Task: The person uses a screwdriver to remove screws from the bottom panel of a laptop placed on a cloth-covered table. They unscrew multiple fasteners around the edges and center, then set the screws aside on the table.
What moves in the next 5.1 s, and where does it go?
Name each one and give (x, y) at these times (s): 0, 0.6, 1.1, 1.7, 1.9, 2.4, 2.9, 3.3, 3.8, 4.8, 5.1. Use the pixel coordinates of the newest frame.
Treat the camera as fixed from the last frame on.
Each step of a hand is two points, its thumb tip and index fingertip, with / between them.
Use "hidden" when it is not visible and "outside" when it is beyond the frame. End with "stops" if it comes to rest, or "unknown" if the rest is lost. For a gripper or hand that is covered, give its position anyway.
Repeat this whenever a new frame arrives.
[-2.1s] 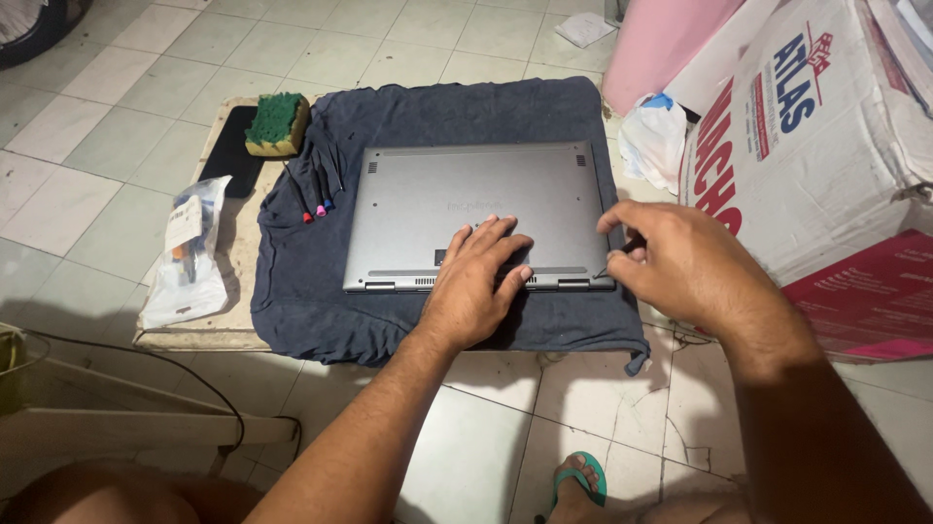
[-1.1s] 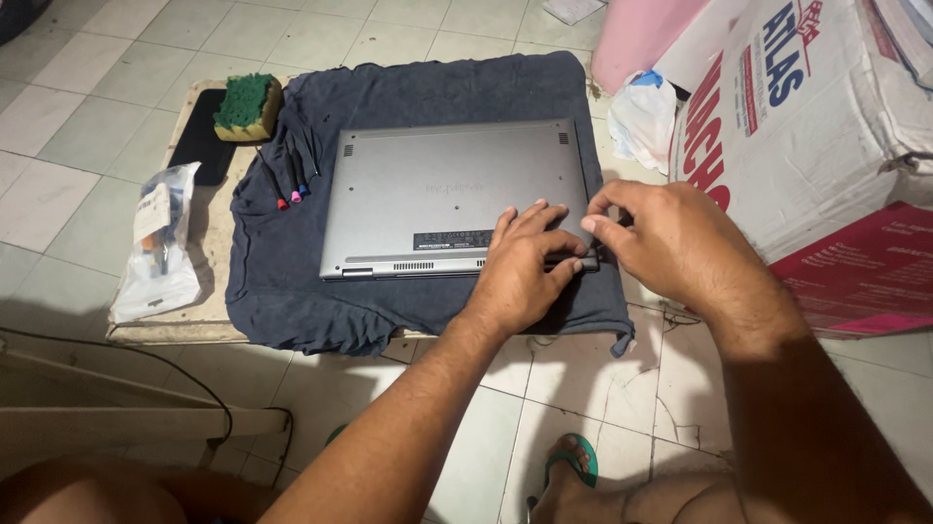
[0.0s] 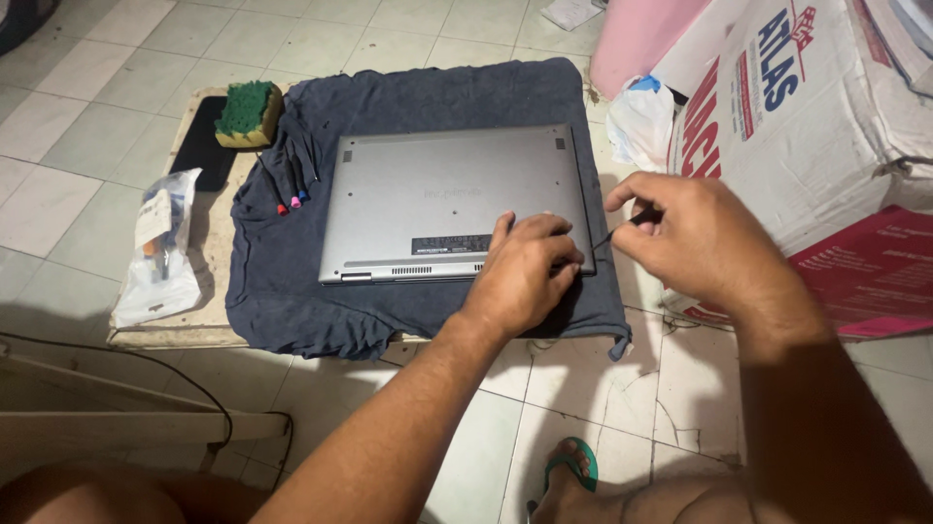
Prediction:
yellow-capped screwdriver: (630, 224) (651, 217) (656, 212) (633, 199) (609, 188) (578, 196) (529, 190) (520, 181) (516, 169) (604, 160) (609, 165)
tiny screw: hidden hidden hidden hidden hidden (459, 201) (420, 198) hidden hidden hidden hidden
left hand: (570, 273)/(575, 264) (583, 257)/(586, 260) (587, 269)/(588, 266) (548, 240)/(538, 237) (494, 207)/(488, 211) (458, 203)/(463, 191) (426, 201)/(429, 202) (350, 181)/(350, 181) (331, 134)/(325, 137) (343, 141)/(336, 141) (339, 138)/(336, 139)
right hand: (629, 236)/(613, 206) (640, 221)/(631, 197) (645, 218)/(639, 201) (626, 200)/(615, 185) (613, 191)/(596, 173) (583, 200)/(569, 186) (535, 196)/(527, 181) (520, 188)/(514, 177) (517, 173)/(513, 164) (606, 156)/(605, 159) (611, 167)/(608, 172)

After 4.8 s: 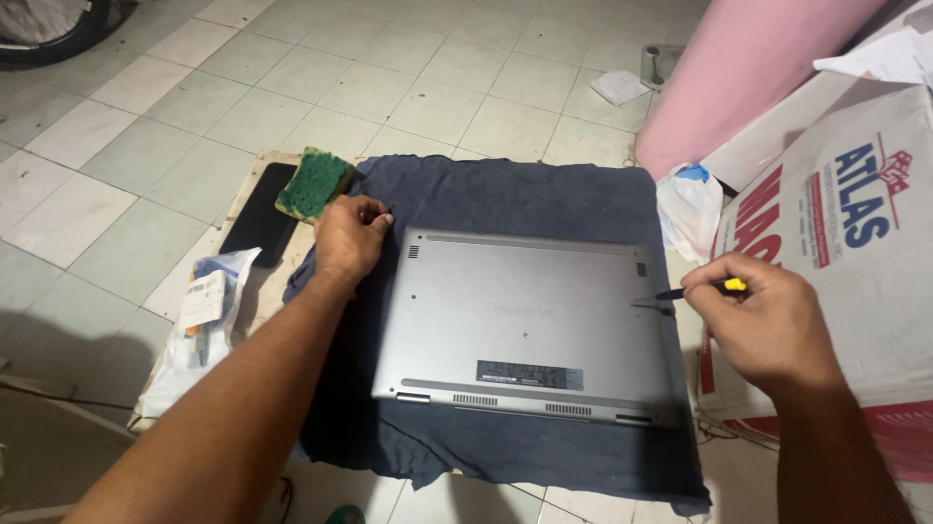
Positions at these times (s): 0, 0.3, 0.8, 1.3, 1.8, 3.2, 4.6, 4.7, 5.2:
yellow-capped screwdriver: (688, 293) (693, 299) (697, 274) (672, 223) (671, 227) (644, 240) stops
left hand: (391, 217)/(383, 215) (389, 216)/(383, 215) (400, 204)/(398, 191) (617, 275)/(610, 241) (617, 278)/(614, 245) stops
right hand: (693, 291)/(689, 291) (696, 302)/(691, 305) (698, 276)/(694, 274) (676, 209)/(679, 212) (670, 215)/(678, 217) (636, 228)/(676, 231) (638, 236)/(660, 217) stops

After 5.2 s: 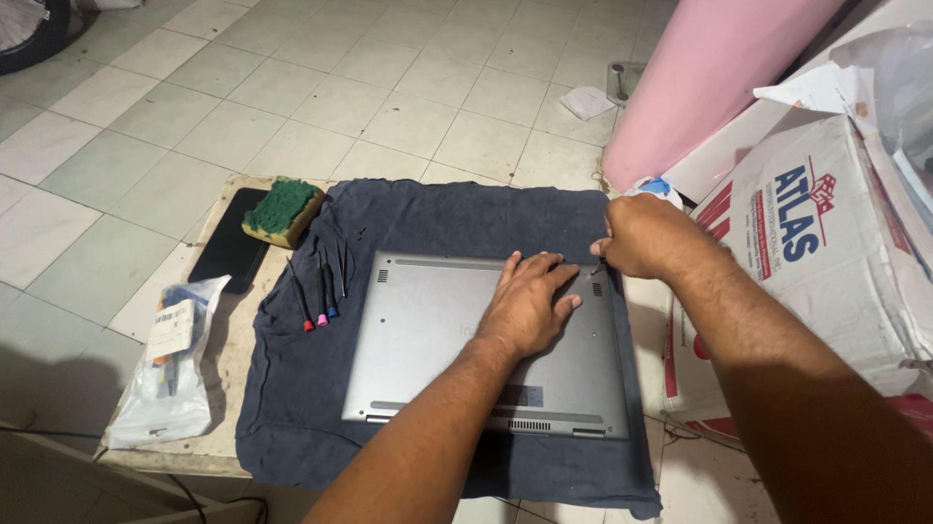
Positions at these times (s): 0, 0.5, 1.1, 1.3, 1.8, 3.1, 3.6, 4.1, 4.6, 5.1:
silver laptop: (487, 341) (487, 341) (487, 341) (487, 341) (496, 354) (512, 369) (495, 352) (469, 321) (511, 301) (511, 310)
yellow-capped screwdriver: (599, 262) (599, 259) (596, 262) (539, 259) (510, 256) (553, 250) (551, 262) (600, 316) (605, 392) (597, 399)
left hand: (578, 301)/(573, 268) (576, 305)/(570, 268) (445, 294)/(441, 274) (425, 311)/(422, 317) (436, 424)/(448, 453) (468, 414)/(472, 416) (439, 346)/(409, 325) (429, 264)/(429, 237) (528, 226)/(515, 214) (532, 236)/(512, 226)
right hand: (595, 253)/(621, 242) (598, 243)/(612, 240) (600, 273)/(590, 267) (550, 267)/(545, 262) (518, 266)/(523, 253) (559, 265)/(571, 275) (555, 278)/(562, 283) (597, 288)/(576, 288) (608, 377)/(576, 387) (598, 383)/(560, 398)

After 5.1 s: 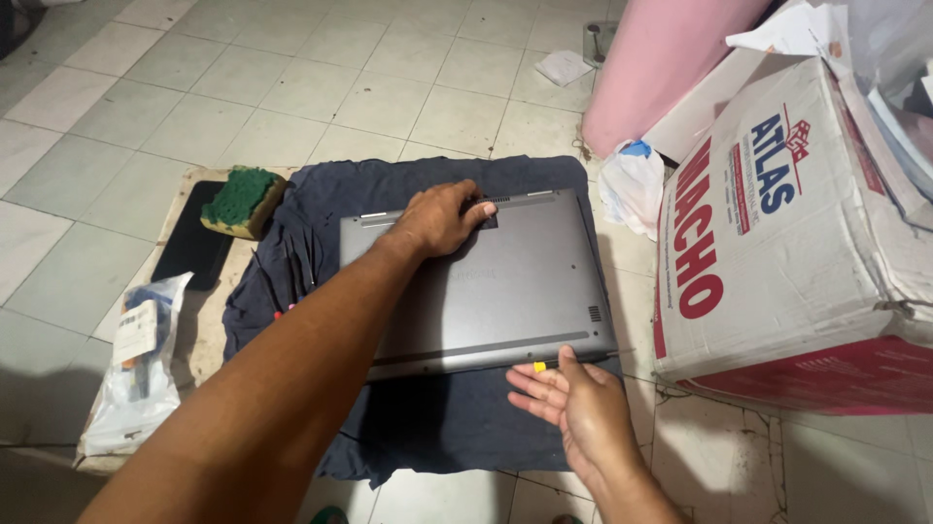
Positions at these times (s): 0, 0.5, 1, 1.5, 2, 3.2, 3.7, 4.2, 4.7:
yellow-capped screwdriver: (571, 361) (572, 354) (565, 341) (476, 330) (367, 360) (313, 382) (317, 382) (328, 377) (334, 371)
left hand: (495, 205)/(478, 198) (495, 206)/(472, 195) (494, 213)/(478, 191) (352, 326)/(349, 300) (337, 360)/(329, 321) (343, 373)/(334, 348) stops
right hand: (570, 345)/(537, 364) (567, 339)/(542, 363) (555, 332)/(538, 364) (479, 327)/(485, 326) (385, 354)/(398, 347) (325, 372)/(368, 359) (330, 369)/(368, 361) (337, 368)/(366, 353) (343, 364)/(370, 347)

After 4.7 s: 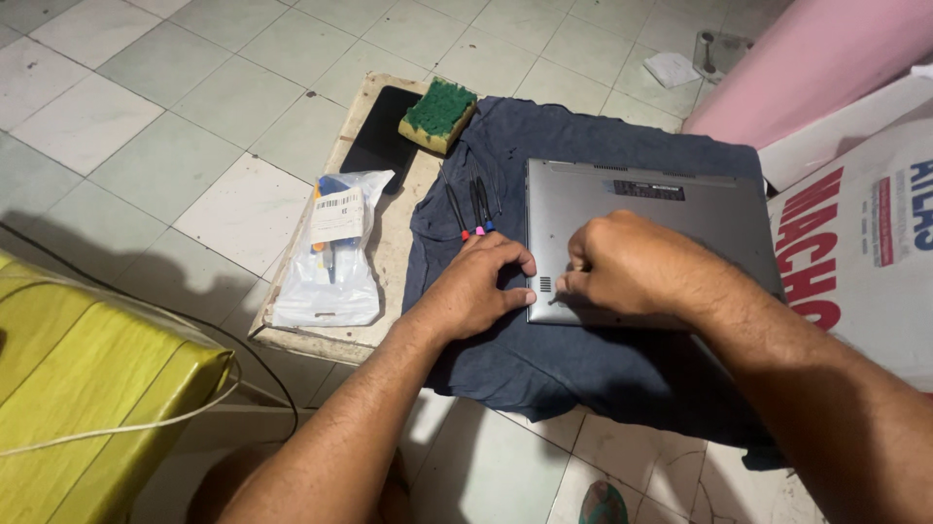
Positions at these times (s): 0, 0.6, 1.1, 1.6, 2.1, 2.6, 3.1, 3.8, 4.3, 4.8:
yellow-capped screwdriver: (561, 293) (603, 293) (611, 290) (606, 286) (610, 275) (529, 278) (496, 305) stops
blue-capped screwdriver: (483, 202) (483, 202) (483, 202) (483, 202) (483, 202) (483, 202) (483, 202) (536, 261) (553, 305) (546, 299)
left hand: (534, 302)/(528, 275) (535, 298)/(533, 275) (536, 297)/(530, 275) (535, 302)/(529, 276) (537, 297)/(529, 279) (494, 257)/(494, 244) (468, 273)/(456, 256) (497, 210)/(513, 199) (539, 235)/(548, 234) (530, 232)/(541, 232)
right hand: (562, 289)/(583, 281) (594, 298)/(611, 307) (597, 307)/(601, 306) (593, 312)/(588, 305) (596, 295)/(597, 285) (540, 313)/(550, 314) (494, 230)/(500, 232) (547, 289)/(547, 286) (567, 326)/(556, 342) (555, 322)/(548, 320)

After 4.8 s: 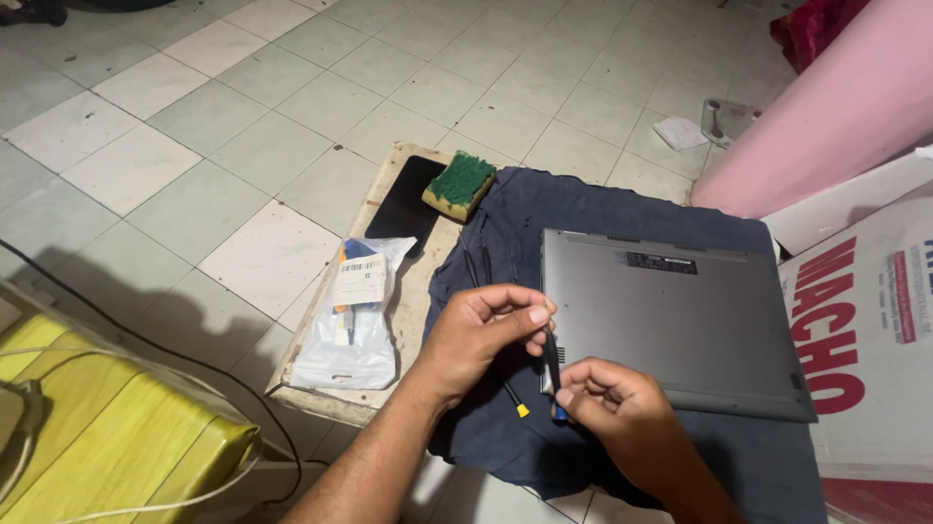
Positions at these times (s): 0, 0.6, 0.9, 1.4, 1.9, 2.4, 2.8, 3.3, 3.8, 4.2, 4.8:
blue-capped screwdriver: (554, 371) (501, 260) (491, 258) stops
red-capped screwdriver: (471, 268) (471, 268) (463, 261) (512, 302) (561, 370) (596, 344) (597, 366) (579, 367) (573, 366) stops
left hand: (540, 311)/(550, 310) (454, 268)/(453, 257) (453, 273)/(452, 261) (491, 269)/(503, 253) (549, 307)/(561, 303) (559, 325)/(563, 329) (547, 363)/(555, 348) stops
right hand: (563, 397)/(556, 395) (502, 285)/(516, 290) (463, 280)/(479, 273) (513, 322)/(516, 325) (572, 369)/(549, 389) (597, 358)/(582, 358) (607, 371)/(607, 359) (590, 367)/(600, 364) (586, 361)/(599, 362) (585, 361)/(601, 361) (571, 361)/(605, 359)

